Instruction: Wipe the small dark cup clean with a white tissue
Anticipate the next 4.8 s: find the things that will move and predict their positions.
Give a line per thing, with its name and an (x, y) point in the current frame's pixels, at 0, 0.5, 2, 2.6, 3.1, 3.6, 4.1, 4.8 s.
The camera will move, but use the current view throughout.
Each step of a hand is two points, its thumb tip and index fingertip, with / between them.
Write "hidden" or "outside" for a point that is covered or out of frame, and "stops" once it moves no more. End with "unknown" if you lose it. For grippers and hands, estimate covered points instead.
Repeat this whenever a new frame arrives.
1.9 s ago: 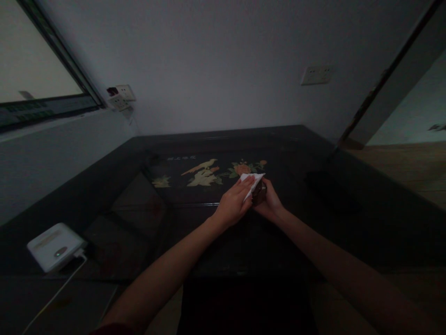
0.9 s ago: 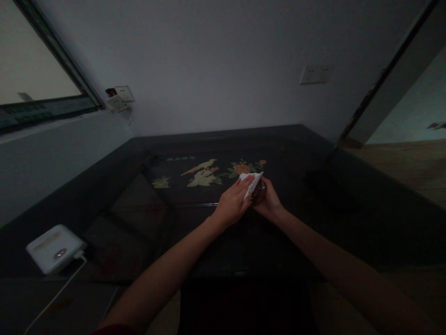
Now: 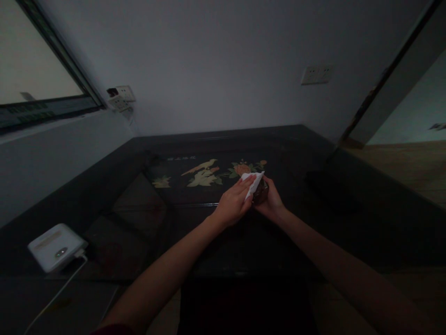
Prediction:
white tissue: (254, 182) (256, 188) (250, 184) (258, 188) (243, 178) stops
left hand: (251, 196)/(260, 181) (250, 200)/(261, 189) (245, 194)/(255, 185) (257, 203)/(268, 189) (240, 188)/(246, 186) (239, 193)/(246, 193) (239, 190)/(248, 183) (236, 191)/(245, 190)
right hand: (260, 178)/(254, 178) (264, 176)/(256, 177) (267, 174)/(257, 175) (258, 178)/(253, 181) (259, 178)/(248, 180) (272, 171)/(258, 172) (259, 177)/(248, 180) (265, 174)/(251, 176)

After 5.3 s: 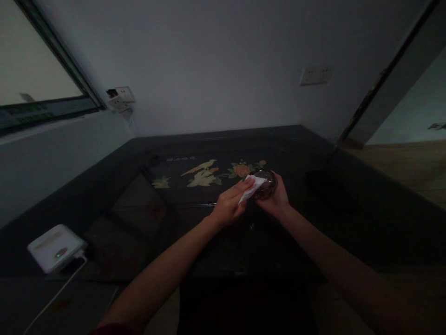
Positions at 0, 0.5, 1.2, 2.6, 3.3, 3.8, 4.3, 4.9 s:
small dark glass cup: (266, 184) (260, 189) (263, 184) hidden (251, 193) (261, 187) (265, 186) (255, 195)
white tissue: (252, 186) (247, 183) (256, 188) (262, 192) (243, 177) (244, 181) (257, 189) (250, 184)
left hand: (245, 200)/(256, 184) (241, 192)/(253, 182) (252, 203)/(265, 190) (260, 209)/(273, 196) (237, 182)/(239, 194) (241, 189)/(241, 201) (253, 203)/(263, 190) (248, 192)/(255, 182)
right hand: (269, 173)/(259, 173) (264, 175)/(253, 177) (266, 174)/(257, 175) (259, 178)/(256, 184) (253, 180)/(245, 181) (268, 175)/(256, 175) (270, 176)/(262, 177) (255, 180)/(248, 183)

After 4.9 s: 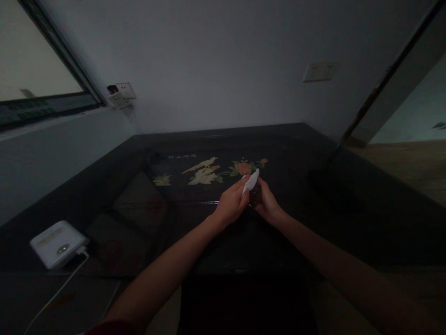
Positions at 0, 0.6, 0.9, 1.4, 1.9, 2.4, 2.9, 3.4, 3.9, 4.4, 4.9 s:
small dark glass cup: (255, 194) (262, 186) (264, 188) (255, 193) (260, 187) (258, 191) (260, 188) (259, 193) (261, 188) (257, 189) (258, 191)
left hand: (248, 191)/(255, 181) (244, 189)/(249, 193) (250, 198)/(259, 189) (248, 191)/(254, 182) (244, 190)/(249, 193) (250, 195)/(258, 183) (245, 191)/(252, 191) (251, 196)/(259, 186) (246, 192)/(253, 190) (247, 191)/(253, 183) (249, 194)/(257, 183)
right hand: (256, 179)/(249, 182) (270, 175)/(260, 176) (270, 175)/(262, 177) (256, 179)/(250, 182) (268, 175)/(258, 176) (260, 178)/(253, 180) (267, 176)/(257, 178) (259, 179)/(253, 182) (266, 176)/(257, 177) (260, 177)/(252, 179) (260, 177)/(253, 179)

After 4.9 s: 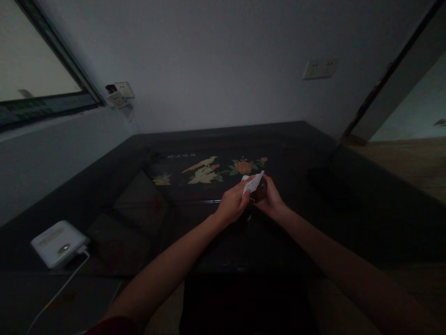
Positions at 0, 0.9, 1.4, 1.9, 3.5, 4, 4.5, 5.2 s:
small dark glass cup: (259, 190) (258, 189) (264, 186) (264, 187) (268, 166) (267, 169) stops
white tissue: (253, 183) (252, 180) (256, 186) (254, 184) (241, 189) (243, 190) (243, 189) (259, 187)
left hand: (249, 193)/(257, 182) (250, 190)/(256, 179) (252, 196)/(261, 188) (251, 193)/(257, 193) (229, 175)/(234, 182) (235, 178)/(238, 182) (232, 174)/(238, 182) (248, 182)/(249, 186)
right hand: (261, 176)/(254, 178) (259, 178)/(252, 179) (268, 175)/(260, 176) (268, 175)/(259, 176) (261, 170)/(266, 158) (258, 172)/(263, 160) (262, 164)/(266, 155) (267, 174)/(270, 179)

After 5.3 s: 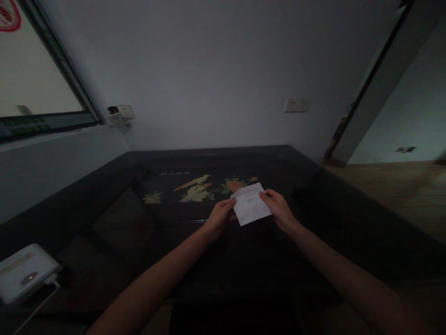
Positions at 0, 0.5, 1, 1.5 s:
white tissue: (251, 204) (270, 211) (265, 215) (266, 215)
left hand: (238, 198)/(241, 204) (261, 217)/(266, 209) (267, 222)/(260, 205) (267, 224)/(263, 206)
right hand: (259, 192)/(262, 197) (273, 204)/(276, 208) (265, 211)/(263, 202) (265, 216)/(266, 201)

